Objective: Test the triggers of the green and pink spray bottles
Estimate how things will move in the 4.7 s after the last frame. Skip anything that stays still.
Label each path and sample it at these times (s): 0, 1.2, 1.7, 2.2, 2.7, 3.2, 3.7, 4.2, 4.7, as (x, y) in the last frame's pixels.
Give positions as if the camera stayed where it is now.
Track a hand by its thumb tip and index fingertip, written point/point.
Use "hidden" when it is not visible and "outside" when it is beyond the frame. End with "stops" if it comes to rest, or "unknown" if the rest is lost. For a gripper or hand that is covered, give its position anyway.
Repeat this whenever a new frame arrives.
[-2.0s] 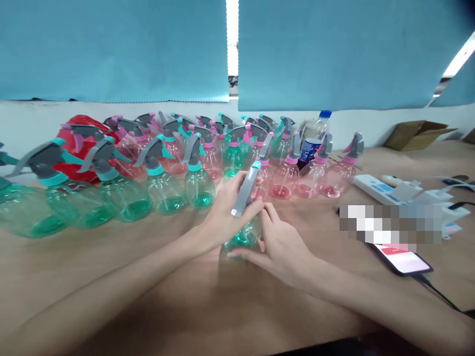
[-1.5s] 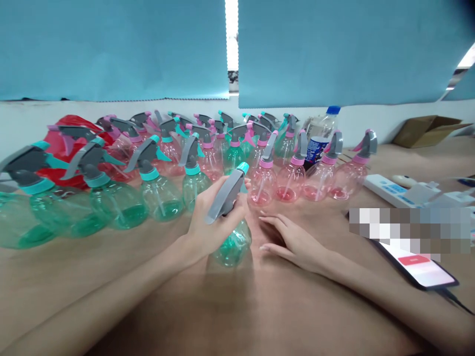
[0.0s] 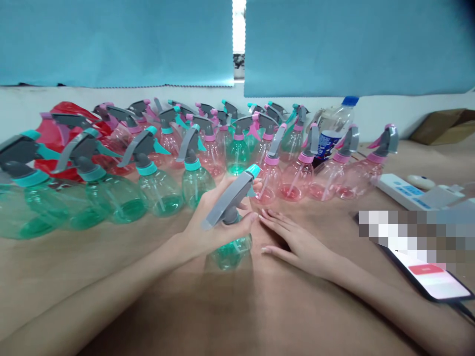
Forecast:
left hand: (255, 217)/(254, 188) (244, 217)/(258, 192) (243, 215)/(247, 202) (244, 215)/(245, 207) (239, 216)/(254, 198) (245, 215)/(250, 192) (245, 214)/(248, 194) (245, 216)/(252, 188) (244, 213)/(248, 193)

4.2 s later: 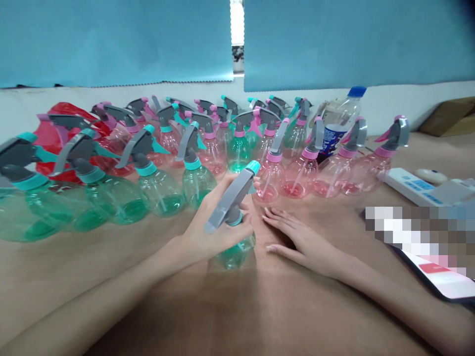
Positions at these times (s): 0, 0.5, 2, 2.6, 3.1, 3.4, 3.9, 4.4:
left hand: (248, 216)/(254, 187) (247, 213)/(251, 192) (251, 211)/(251, 189) (251, 215)/(253, 189) (249, 216)/(253, 192) (250, 213)/(250, 197) (247, 213)/(246, 202) (249, 215)/(250, 196)

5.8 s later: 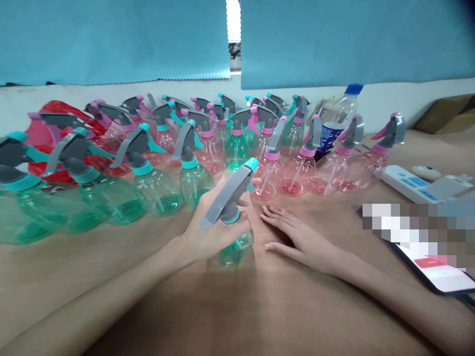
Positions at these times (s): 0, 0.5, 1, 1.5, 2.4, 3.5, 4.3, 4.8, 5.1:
green spray bottle: (232, 222) (232, 224) (231, 224) (239, 223) (235, 218) (230, 170) (233, 164) stops
pink spray bottle: (269, 165) (269, 165) (269, 165) (269, 165) (269, 165) (269, 165) (269, 165) (274, 178) (287, 197)
left hand: (247, 214)/(259, 184) (246, 211)/(247, 207) (245, 213)/(250, 203) (256, 211)/(260, 179) (241, 240)/(227, 183) (218, 242)/(223, 228) (256, 239)/(260, 234) (272, 218)/(266, 218) (292, 208)/(274, 171)

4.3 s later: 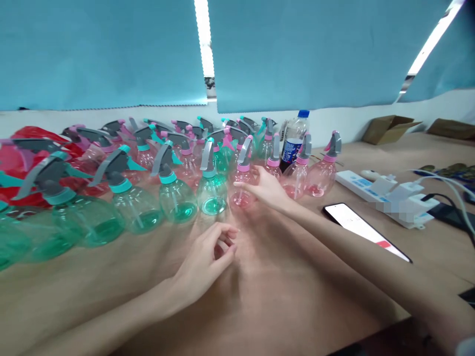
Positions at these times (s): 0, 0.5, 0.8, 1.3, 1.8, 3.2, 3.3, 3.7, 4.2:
pink spray bottle: (242, 177) (245, 188) (252, 203) (252, 225) (243, 223) stops
left hand: (232, 244)/(236, 239) (243, 222)/(238, 222) (259, 212)/(242, 182) (268, 201)/(260, 197) (254, 215)/(257, 195) (249, 216)/(247, 209) (249, 215)/(249, 208) (247, 217)/(249, 206) (249, 215)/(255, 198)
right hand: (235, 183)/(247, 165) (236, 197)/(247, 183) (249, 217)/(256, 203) (245, 260)/(248, 208) (262, 223)/(256, 214) (259, 230)/(255, 210) stops

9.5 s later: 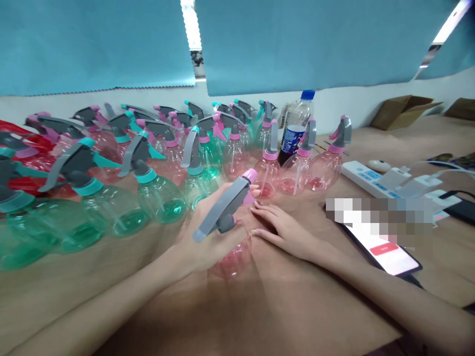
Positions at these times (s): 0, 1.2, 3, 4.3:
left hand: (238, 223)/(249, 200) (240, 222)/(249, 197) (236, 223)/(240, 212) (241, 224)/(249, 205)

